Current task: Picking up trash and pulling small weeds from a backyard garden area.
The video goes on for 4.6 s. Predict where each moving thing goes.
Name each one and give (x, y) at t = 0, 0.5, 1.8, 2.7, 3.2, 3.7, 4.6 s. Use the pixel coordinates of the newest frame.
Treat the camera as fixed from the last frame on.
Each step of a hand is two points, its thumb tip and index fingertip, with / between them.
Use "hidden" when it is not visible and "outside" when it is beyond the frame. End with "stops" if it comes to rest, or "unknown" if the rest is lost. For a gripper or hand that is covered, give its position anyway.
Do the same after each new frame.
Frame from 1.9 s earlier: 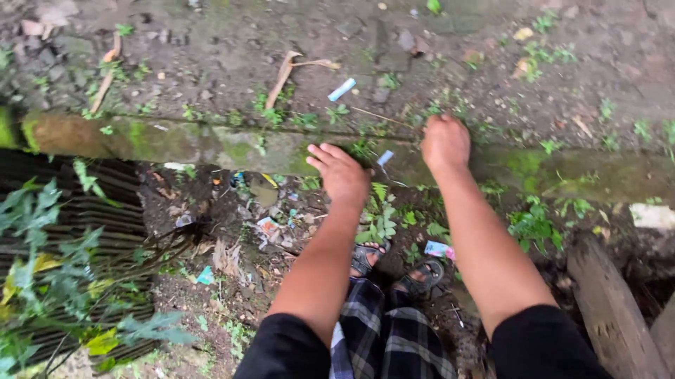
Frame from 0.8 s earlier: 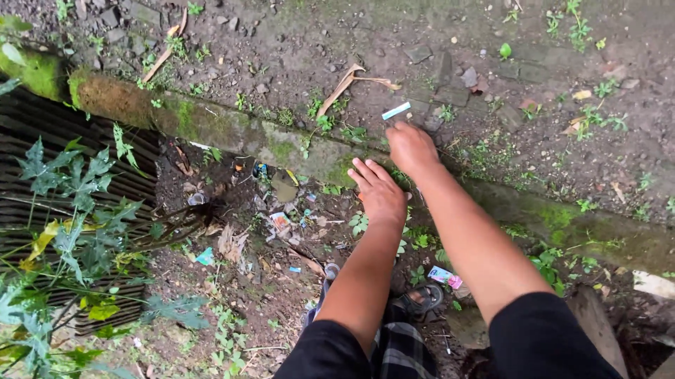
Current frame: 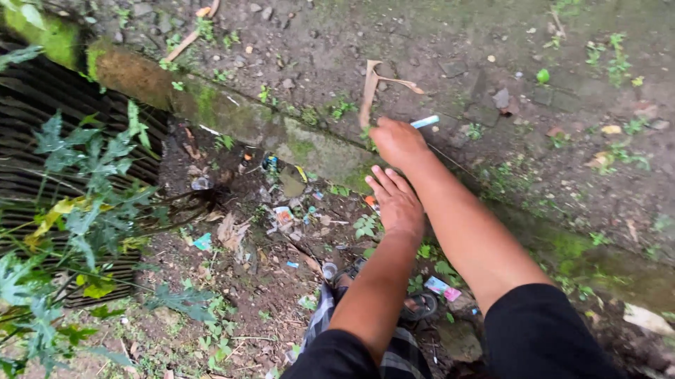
left hand: (412, 201)/(395, 170) (425, 212)/(395, 173) (427, 214)/(395, 175) (408, 208)/(388, 175) (326, 223)/(314, 202) (298, 214)/(294, 203) (220, 132)/(219, 129)
right hand: (377, 136)/(375, 134) (519, 199)/(535, 187) (463, 178)/(455, 166) (460, 215)/(480, 191) (343, 141)/(363, 134) (349, 130)/(357, 129) (330, 124)/(332, 115)

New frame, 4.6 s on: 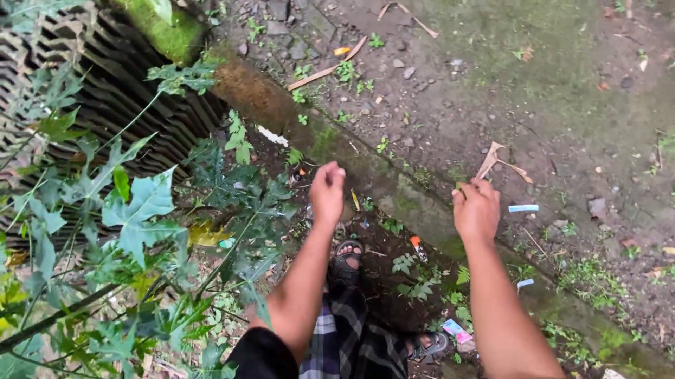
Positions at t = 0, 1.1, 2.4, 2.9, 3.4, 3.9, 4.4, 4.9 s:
pale green weed with jagged leaves: (238, 138) (238, 138) (238, 138) (238, 138) (238, 138) (242, 136) (277, 108) (292, 78)
left hand: (343, 173)/(337, 166) (306, 165)/(300, 153) (300, 94)/(293, 91) (316, 102)/(319, 102) (255, 134)/(237, 113) (256, 131)/(254, 134) (285, 127)/(294, 128) (321, 95)/(267, 85)
right hand: (455, 193)/(458, 185) (349, 133)/(348, 111) (340, 83)/(336, 71) (340, 95)/(333, 82) (336, 113)/(333, 95) (330, 114)/(327, 96) (336, 109)/(334, 92) (334, 78)/(333, 62)

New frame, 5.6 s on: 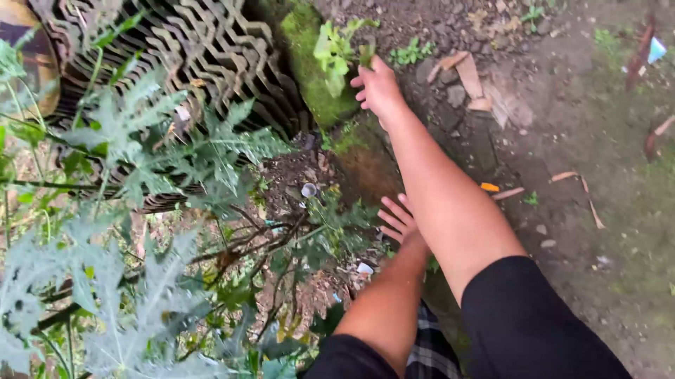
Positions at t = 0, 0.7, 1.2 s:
light green broad-leaved weed: (336, 55) (375, 121) (464, 201)
left hand: (438, 212)/(398, 194) (456, 224)/(401, 200) (470, 246)/(395, 198)
right hand: (362, 67)/(358, 63) (378, 91)/(378, 93) (475, 182)/(482, 182)

